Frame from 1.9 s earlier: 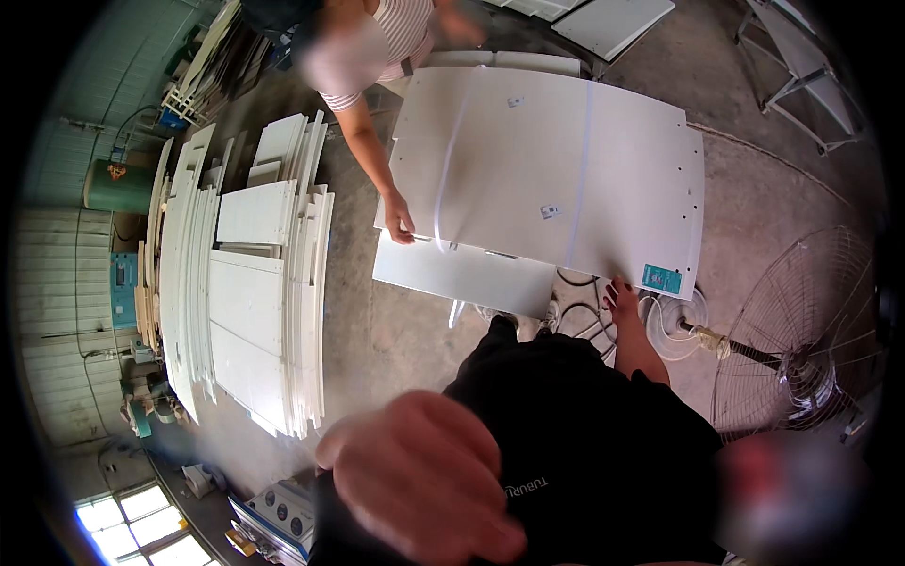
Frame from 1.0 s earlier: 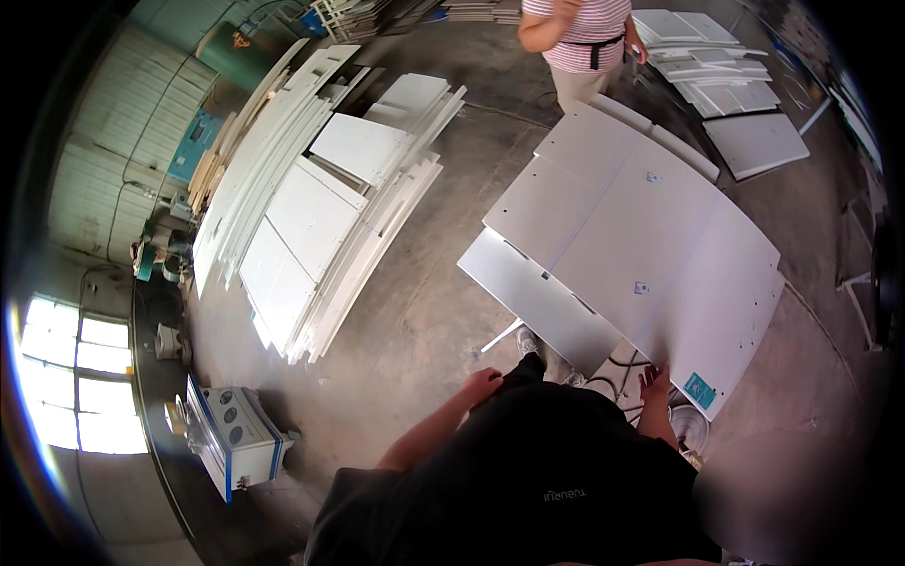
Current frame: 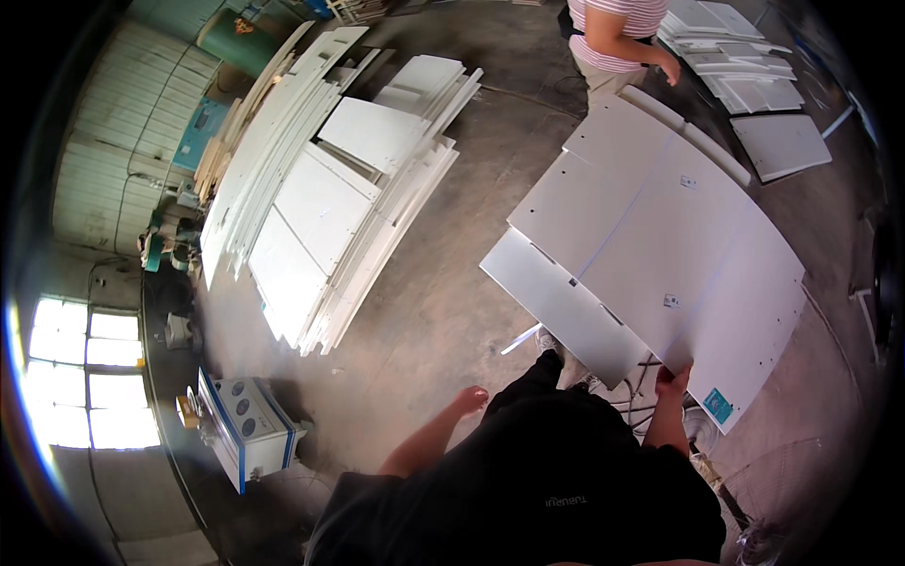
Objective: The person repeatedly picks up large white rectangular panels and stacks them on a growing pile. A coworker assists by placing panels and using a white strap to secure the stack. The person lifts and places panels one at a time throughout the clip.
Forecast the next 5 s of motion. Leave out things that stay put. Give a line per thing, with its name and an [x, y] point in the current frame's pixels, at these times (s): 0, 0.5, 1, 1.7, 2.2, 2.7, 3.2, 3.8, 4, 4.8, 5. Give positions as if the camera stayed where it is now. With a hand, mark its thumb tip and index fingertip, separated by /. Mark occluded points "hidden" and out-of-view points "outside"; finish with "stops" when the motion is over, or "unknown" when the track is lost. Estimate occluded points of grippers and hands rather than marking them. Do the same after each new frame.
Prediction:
strapped bundle of large white panels: [667, 256] [663, 253] [633, 280] [615, 310] [585, 311] [462, 307] [379, 335] [329, 318] [311, 305] [288, 277] [284, 274]
left hand: [487, 395]/[488, 396] [565, 304]/[571, 310] [536, 273]/[548, 278] [498, 311]/[520, 311] [471, 304]/[493, 310] [386, 325]/[405, 319] [322, 352]/[337, 348] [288, 341]/[299, 343] [270, 325]/[280, 327] [262, 331]/[269, 332] [256, 327]/[262, 328]
right hand: [692, 362]/[682, 357] [685, 369]/[677, 361] [674, 405]/[667, 406] [746, 394]/[740, 402] [678, 488]/[679, 485] [513, 537]/[532, 525] [385, 488]/[419, 488] [344, 373]/[360, 372] [317, 332]/[331, 337] [293, 284]/[304, 286] [288, 283]/[297, 288]

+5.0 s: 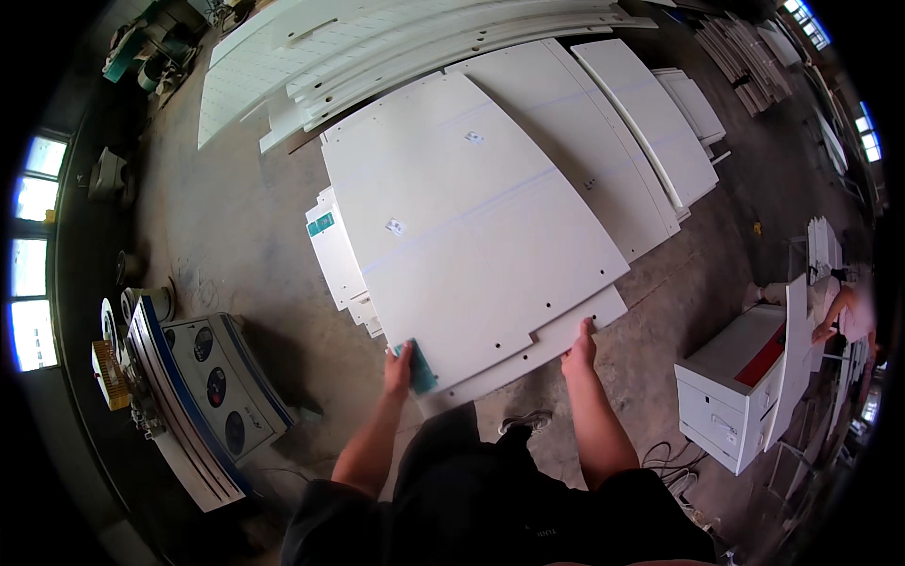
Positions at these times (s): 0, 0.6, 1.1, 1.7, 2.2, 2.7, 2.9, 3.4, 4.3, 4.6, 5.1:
strapped bundle of large white panels: [457, 226] [457, 204] stops
left hand: [409, 344]/[413, 343] [440, 384]/[439, 383] [451, 364]/[447, 365] [604, 440]/[601, 443] [621, 437]/[618, 429] [679, 448]/[677, 442] [697, 461]/[695, 456] [680, 456]/[677, 450] [709, 470]/[706, 465] [739, 453]/[739, 448] [737, 454]/[739, 447]
right hand: [590, 322]/[577, 322] [570, 388]/[567, 392] [562, 496]/[557, 495] [549, 515]/[542, 514] [556, 529]/[553, 524] [601, 535]/[597, 533] [632, 536]/[629, 533] [637, 531]/[629, 531] [671, 545]/[662, 546] [681, 528]/[674, 530] [692, 525]/[689, 524]

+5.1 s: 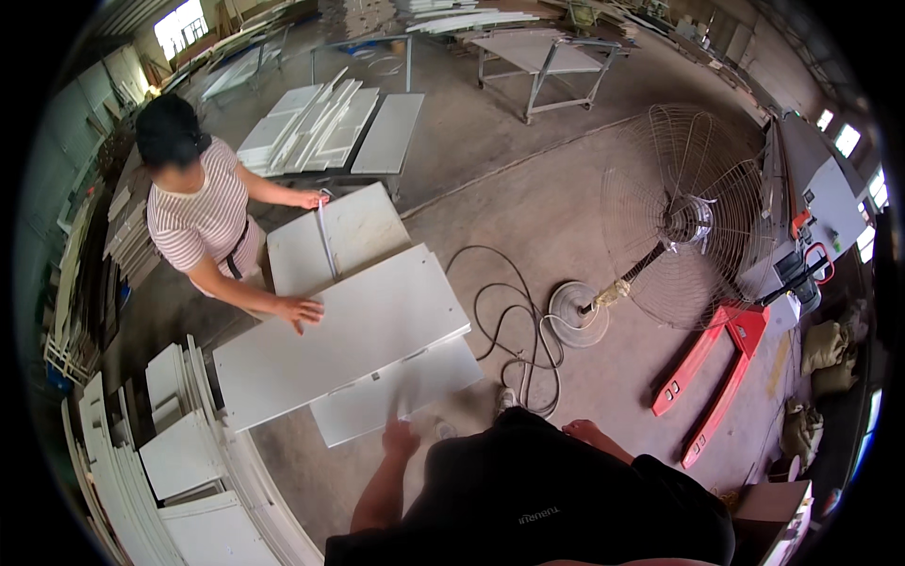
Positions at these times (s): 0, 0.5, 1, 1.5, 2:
left hand: [416, 432]/[410, 423] [417, 414]/[410, 414] [443, 435]/[436, 430] [429, 414]/[422, 407] [435, 416]/[429, 412]
right hand: [564, 435]/[565, 434] [569, 381]/[569, 385] [562, 383]/[563, 391] [559, 374]/[560, 378] [558, 379]/[560, 380]

